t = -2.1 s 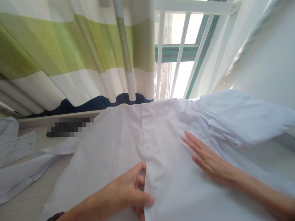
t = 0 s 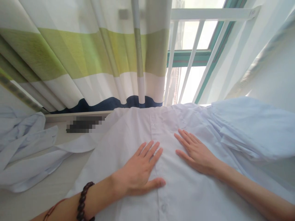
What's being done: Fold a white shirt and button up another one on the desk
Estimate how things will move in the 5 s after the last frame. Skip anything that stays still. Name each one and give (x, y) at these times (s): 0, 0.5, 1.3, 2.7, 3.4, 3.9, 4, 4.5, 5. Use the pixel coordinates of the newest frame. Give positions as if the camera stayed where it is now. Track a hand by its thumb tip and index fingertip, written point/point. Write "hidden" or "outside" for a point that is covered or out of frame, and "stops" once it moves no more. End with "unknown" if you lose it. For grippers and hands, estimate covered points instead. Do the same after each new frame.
white button-up shirt: (162, 169) (157, 165) (158, 161) (159, 161) (156, 163) (157, 161) (157, 161) (159, 162) (158, 166)
left hand: (165, 178)/(165, 149) (155, 140)/(152, 127) (154, 133)/(151, 122) (142, 119)/(142, 109) (82, 142)/(79, 138) (106, 112)/(106, 117) (135, 119)/(138, 119) (107, 145)/(111, 138) (133, 155)/(138, 150)
right hand: (177, 151)/(174, 135) (165, 137)/(165, 126) (160, 131)/(162, 121) (161, 135)/(162, 125) (161, 135)/(161, 125) (161, 135)/(162, 125) (161, 135)/(162, 125) (163, 134)/(159, 126) (165, 143)/(154, 143)

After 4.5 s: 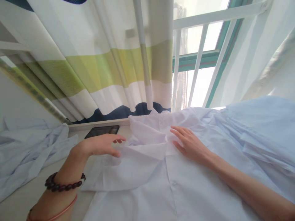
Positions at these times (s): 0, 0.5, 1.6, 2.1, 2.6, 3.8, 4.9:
left hand: (120, 153)/(124, 146) (145, 165)/(149, 159) (137, 157)/(134, 156) (128, 147)/(125, 143) (121, 142)/(123, 140) (118, 143)/(128, 139) (113, 143)/(113, 138)
right hand: (174, 141)/(169, 132) (177, 151)/(165, 151) (194, 135)/(189, 141) (176, 176)/(163, 163) (215, 137)/(215, 145) (212, 119)/(206, 125) (211, 159)/(199, 147)

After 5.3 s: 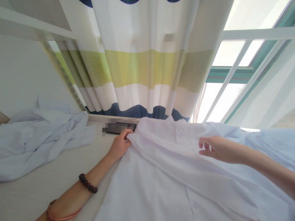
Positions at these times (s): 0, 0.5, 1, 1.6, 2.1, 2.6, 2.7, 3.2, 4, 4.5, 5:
white button-up shirt: (185, 177) (177, 172) (176, 171) (174, 170) (173, 168) (170, 166) (171, 167) (172, 168) (190, 175) (191, 176) (192, 178)
left hand: (131, 139)/(133, 135) (132, 142)/(134, 138) (129, 142)/(134, 141) (130, 144)/(138, 143) (130, 145)/(138, 145) (130, 141)/(135, 142) (130, 140)/(132, 140) (123, 136)/(128, 132) (153, 144)/(157, 141) (155, 143)/(156, 134) (149, 146)/(153, 138)
right hand: (201, 152)/(202, 152) (141, 138)/(140, 131) (145, 121)/(144, 117) (138, 118)/(138, 118) (141, 125)/(137, 122) unknown

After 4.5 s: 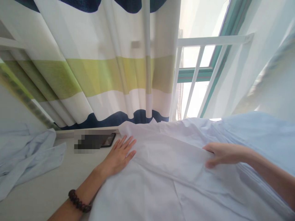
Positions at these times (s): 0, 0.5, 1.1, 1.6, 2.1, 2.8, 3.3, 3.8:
white button-up shirt: (171, 177) (171, 178) (165, 179) (158, 176) (156, 177) (158, 175) (152, 175) (158, 174)
left hand: (135, 151)/(136, 141) (128, 155)/(133, 145) (110, 157)/(109, 154) (102, 164)/(108, 165) (113, 169)/(118, 176) (107, 165)/(116, 166) (107, 168)/(114, 171) (105, 164)/(112, 158)
right hand: (207, 166)/(206, 163) (224, 176)/(219, 175) (124, 128)/(129, 123) (119, 122)/(120, 121) unknown

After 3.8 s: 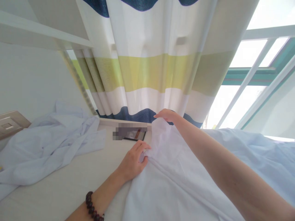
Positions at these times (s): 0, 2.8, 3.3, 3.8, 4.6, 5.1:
white button-up shirt: (197, 182) (205, 174) (204, 176) (200, 177) (203, 178) (202, 181)
right hand: (156, 110)/(157, 110) (159, 173)/(158, 174) (159, 186)/(159, 186) (189, 148)/(187, 147) (202, 141)/(202, 146) (200, 156)/(196, 152)

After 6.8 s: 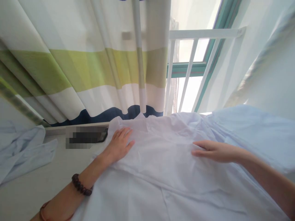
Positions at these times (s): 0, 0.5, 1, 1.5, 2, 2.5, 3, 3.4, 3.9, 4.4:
white button-up shirt: (163, 174) (163, 175) (159, 164) (159, 167) stops
left hand: (134, 140)/(134, 132) (157, 156)/(155, 157) (145, 144)/(146, 139) (145, 143)/(145, 135) (143, 140)/(143, 147) (147, 144)/(146, 148) (149, 148)/(148, 150) (150, 152)/(150, 154) (152, 156)/(150, 157) (151, 157)/(151, 158)
right hand: (193, 152)/(193, 155) (165, 135)/(163, 142) (161, 153)/(156, 153) (164, 141)/(161, 127) (157, 159)/(150, 155) (156, 155)/(150, 157) (154, 152)/(155, 159) (153, 156)/(163, 162) (153, 155)/(155, 162) (155, 156)/(155, 159)

